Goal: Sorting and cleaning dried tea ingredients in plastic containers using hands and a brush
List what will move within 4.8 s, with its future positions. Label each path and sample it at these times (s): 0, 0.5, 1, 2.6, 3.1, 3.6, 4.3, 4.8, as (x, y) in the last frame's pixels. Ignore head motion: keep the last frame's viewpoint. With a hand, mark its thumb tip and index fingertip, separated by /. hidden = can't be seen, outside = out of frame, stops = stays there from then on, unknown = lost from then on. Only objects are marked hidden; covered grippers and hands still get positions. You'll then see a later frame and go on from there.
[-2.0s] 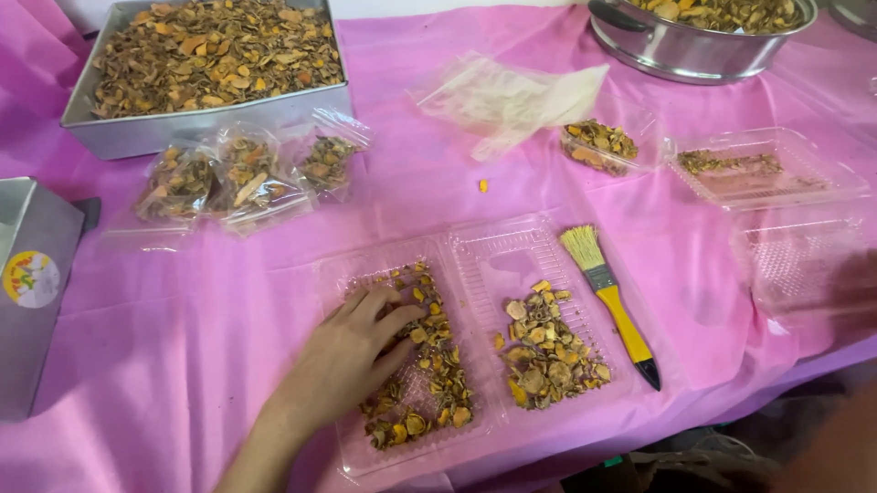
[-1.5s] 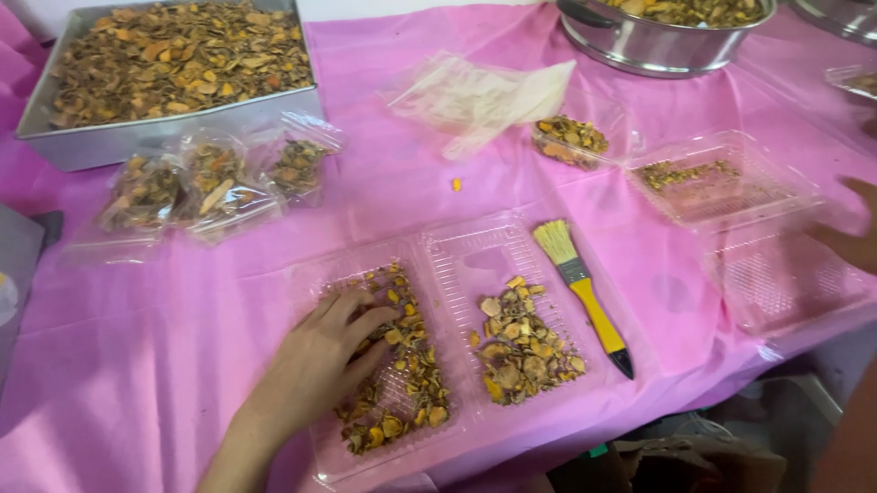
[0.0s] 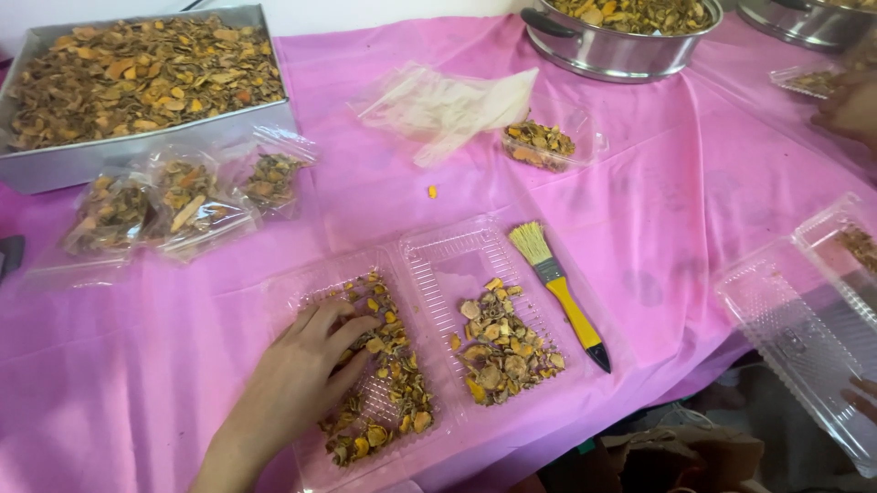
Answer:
yellow-handled paintbrush: (559, 290) (559, 290) (559, 290) (559, 290) (559, 290) (559, 290) (593, 292) (617, 238)
clear plastic clamshell container with fine crumbs: (768, 280) (812, 302) hidden hidden hidden hidden hidden hidden
left hand: (370, 357)/(376, 324) (367, 355)/(372, 322) (367, 370)/(371, 330) (374, 363)/(379, 328) (372, 363)/(379, 326) (373, 367)/(381, 328) (330, 349)/(354, 318) (342, 347)/(350, 339)

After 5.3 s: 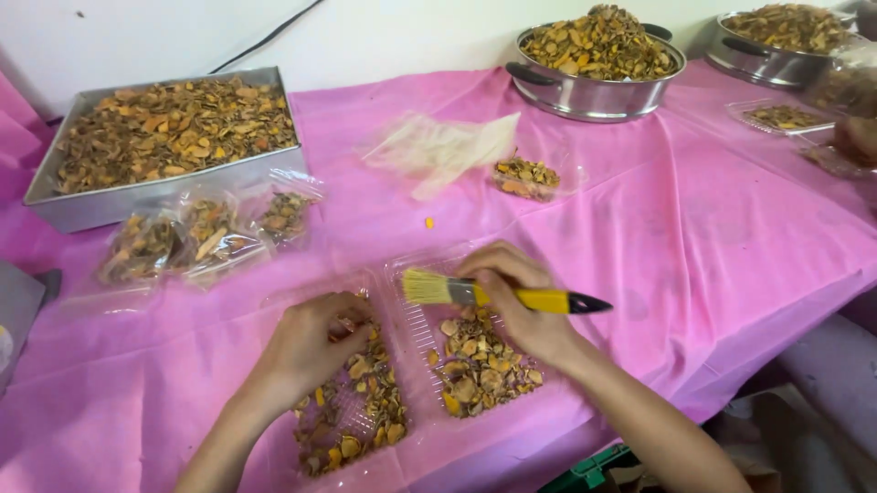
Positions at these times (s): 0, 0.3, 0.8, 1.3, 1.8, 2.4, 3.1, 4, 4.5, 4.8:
yellow-handled paintbrush: (504, 294) (460, 265) (458, 278) (461, 276) (463, 273) (495, 237) (534, 211) (453, 295) (468, 267) (478, 250)
dried tea slice: (367, 323) (366, 299) (367, 301) (373, 306) (376, 304) (385, 277) hidden hidden hidden hidden
dried tea slice: hidden hidden hidden hidden hidden hidden hidden (353, 318) (366, 308) (378, 303)
left hand: (371, 329)/(367, 316) (369, 301)/(363, 290) (367, 310)/(366, 296) (367, 312)/(366, 290) (371, 305)/(369, 279) (378, 277)/(383, 261) (374, 396)/(367, 338) (361, 320)/(362, 297) (364, 316)/(362, 291) (375, 305)/(367, 275)
right hand: (473, 273)/(454, 278) (438, 246)/(421, 261) (440, 266)/(424, 278) (442, 257)/(425, 268) (450, 259)/(434, 270) (478, 220)/(460, 228) (524, 195)/(511, 196) (431, 278)/(413, 279) (449, 252)/(433, 259) (466, 235)/(450, 240)

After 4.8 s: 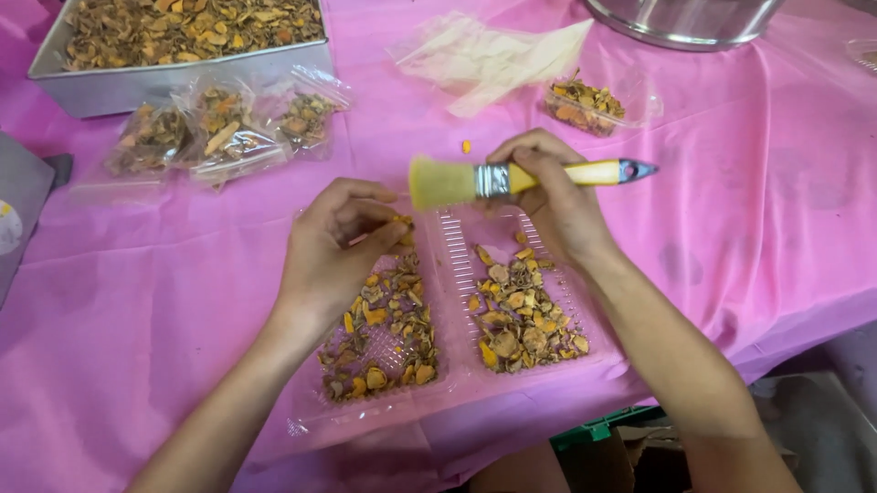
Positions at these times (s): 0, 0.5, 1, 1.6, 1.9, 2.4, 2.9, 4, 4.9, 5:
yellow-handled paintbrush: (529, 177) (602, 125) (581, 137) (507, 231) (523, 216) (550, 157) (559, 143) (560, 147) stops
dried tea slice: hidden hidden hidden (377, 260) (392, 236) (428, 231) hidden hidden hidden hidden
left hand: (401, 229)/(395, 193) (405, 271)/(414, 251) (352, 373)/(378, 327) (369, 271)/(367, 261) (387, 238)/(385, 231) (424, 243)/(424, 230) (366, 413)/(401, 293) (386, 322)/(391, 332) (444, 361)/(458, 284) (447, 366)/(465, 297)
right hand: (516, 157)/(495, 164) (596, 105)/(587, 114) (576, 114)/(552, 126) (499, 204)/(483, 217) (514, 186)/(496, 208) (563, 119)/(528, 135) (562, 109)/(534, 129) (563, 115)/(537, 135) (563, 124)/(539, 138) (568, 122)/(544, 134)

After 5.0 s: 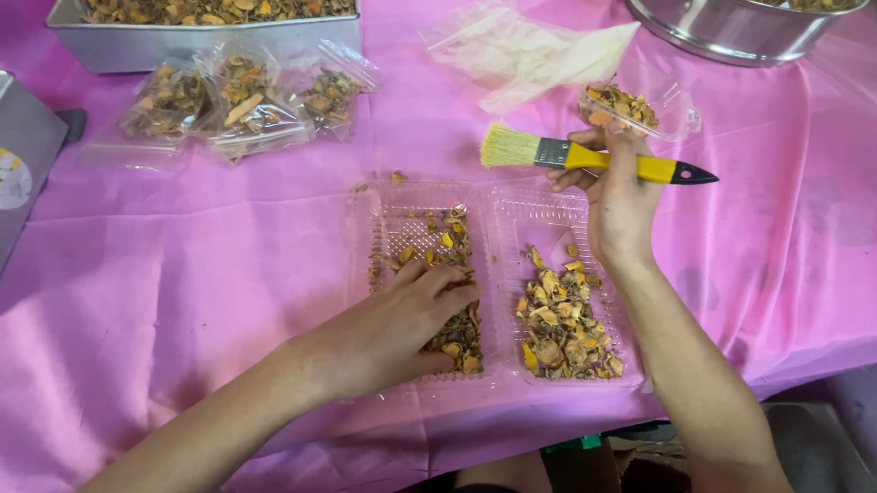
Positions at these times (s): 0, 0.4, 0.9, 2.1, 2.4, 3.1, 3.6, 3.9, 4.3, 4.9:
yellow-handled paintbrush: (596, 159) (586, 164) (556, 192) (614, 139) (597, 145) (581, 157) (566, 181) (551, 190) (550, 192) (583, 159)
dried tea slice: hidden hidden (424, 237) (564, 257) hidden hidden hidden hidden hidden hidden
dried tea slice: hidden hidden hidden hidden hidden hidden (450, 223) (435, 208) (432, 199) (520, 269)
left hand: (456, 366)/(481, 298) (461, 352)/(460, 343) (425, 261)/(424, 244) (549, 242)/(546, 231) (408, 250)/(412, 232) (467, 294)/(472, 260) (440, 232)/(441, 223) (429, 215)/(425, 206) (426, 208)/(424, 198) (512, 277)/(512, 270)
right hand: (608, 127)/(581, 137) (597, 135)/(565, 149) (562, 159)/(533, 175) (634, 116)/(600, 121) (620, 118)/(586, 124) (595, 133)/(562, 142) (573, 151)/(545, 166) (549, 174)/(526, 179) (557, 161)/(533, 167) (599, 129)/(570, 141)

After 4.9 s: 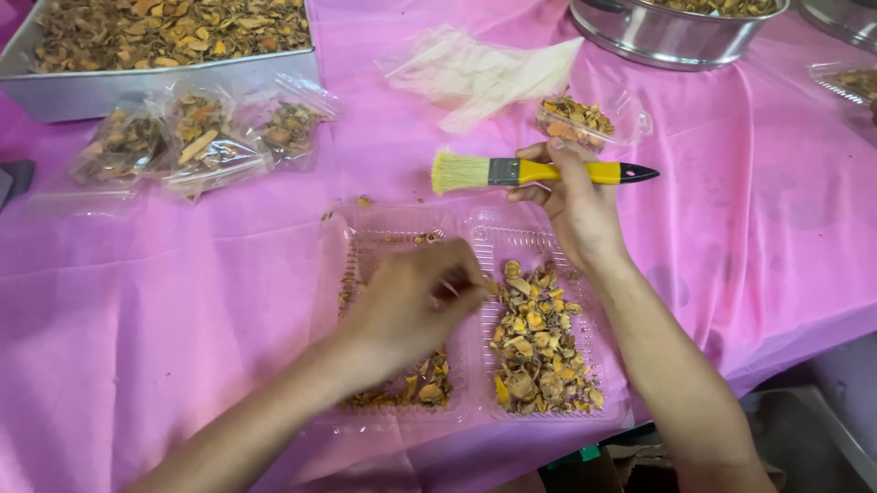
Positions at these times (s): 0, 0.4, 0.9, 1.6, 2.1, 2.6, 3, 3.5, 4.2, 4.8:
yellow-handled paintbrush: (541, 173) (542, 174) (547, 174) (543, 178) (534, 196) (529, 202) (541, 179) (551, 172) stops
dried tea slice: hidden hidden hidden hidden (410, 269) (405, 239) (415, 249) hidden hidden hidden
left hand: (482, 294)/(482, 288) (487, 308)/(486, 307) (409, 391)/(426, 332) (447, 400)/(444, 391) (410, 294)/(412, 275) (409, 254)/(411, 245) (422, 267)/(421, 253) (496, 295)/(507, 283) (510, 423)/(489, 375) (441, 343)/(438, 290)
right hand: (553, 143)/(527, 156) (551, 145)/(525, 158) (550, 147)/(523, 161) (547, 150)/(521, 165) (536, 162)/(511, 181) (531, 178)/(503, 196) (548, 153)/(516, 162) (563, 141)/(536, 154) stops

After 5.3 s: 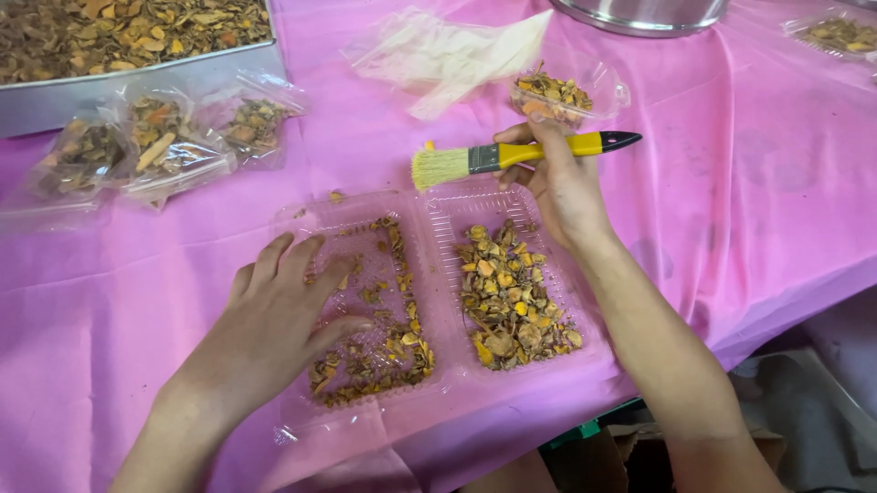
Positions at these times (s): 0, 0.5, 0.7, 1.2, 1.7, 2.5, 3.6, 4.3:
yellow-handled paintbrush: (523, 153) (523, 156) (523, 156) (523, 159) (522, 160) (542, 168) (518, 190) (546, 149)
dried tea slice: hidden hidden hidden hidden hidden hidden (398, 222) (433, 210)
left hand: (362, 324)/(347, 271) (360, 328)/(340, 279) (359, 331)/(336, 280) (358, 322)/(340, 265) (268, 271)/(229, 224) (307, 283)/(305, 251) (395, 237)/(398, 222) (430, 221)/(436, 209)
right hand: (531, 122)/(504, 141) (531, 122)/(501, 145) (532, 122)/(499, 143) (532, 125)/(500, 147) (527, 126)/(500, 149) (555, 114)/(517, 165) (531, 127)/(499, 175) (566, 107)/(525, 136)

